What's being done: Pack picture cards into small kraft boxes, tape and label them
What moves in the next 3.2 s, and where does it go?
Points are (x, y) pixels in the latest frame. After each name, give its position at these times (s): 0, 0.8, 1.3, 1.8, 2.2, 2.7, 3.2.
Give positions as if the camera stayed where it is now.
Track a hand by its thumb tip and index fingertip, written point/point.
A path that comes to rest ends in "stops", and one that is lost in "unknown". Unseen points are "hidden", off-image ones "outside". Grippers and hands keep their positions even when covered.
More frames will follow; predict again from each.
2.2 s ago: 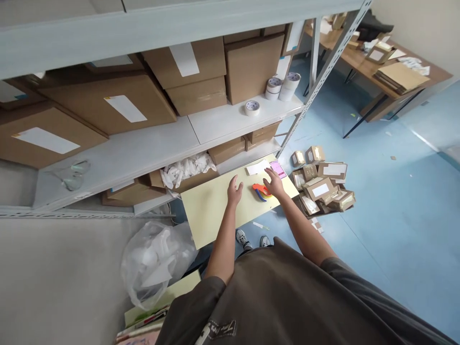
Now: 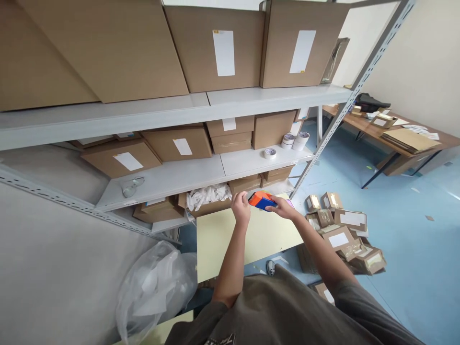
orange and blue tape dispenser: (262, 201) (254, 160) (259, 159) (261, 159) (261, 159) hidden hidden
left hand: (244, 193)/(248, 192) (244, 190)/(236, 183) (241, 199)/(238, 192) (240, 225)/(236, 217) (228, 260)/(221, 249) outside outside
right hand: (266, 208)/(267, 204) (256, 166)/(254, 161) (256, 168)/(253, 161) (259, 209)/(253, 203) (239, 236)/(231, 230) (192, 317)/(181, 314) outside

